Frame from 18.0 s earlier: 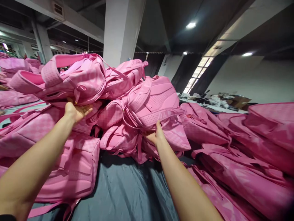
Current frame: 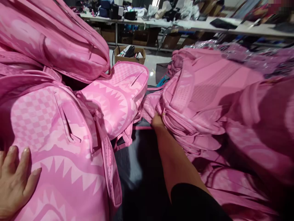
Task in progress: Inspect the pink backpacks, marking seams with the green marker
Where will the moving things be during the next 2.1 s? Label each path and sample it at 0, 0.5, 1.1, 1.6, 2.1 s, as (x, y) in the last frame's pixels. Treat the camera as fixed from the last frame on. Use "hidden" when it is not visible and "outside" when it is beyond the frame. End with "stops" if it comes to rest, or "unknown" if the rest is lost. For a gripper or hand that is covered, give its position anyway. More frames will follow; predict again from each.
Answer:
pink backpack with padded back: (200, 98) (198, 100) (196, 103) (178, 112) (178, 112)

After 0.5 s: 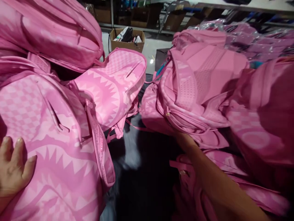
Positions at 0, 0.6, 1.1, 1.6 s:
pink backpack with padded back: (198, 88) (195, 91) (175, 101) (175, 101)

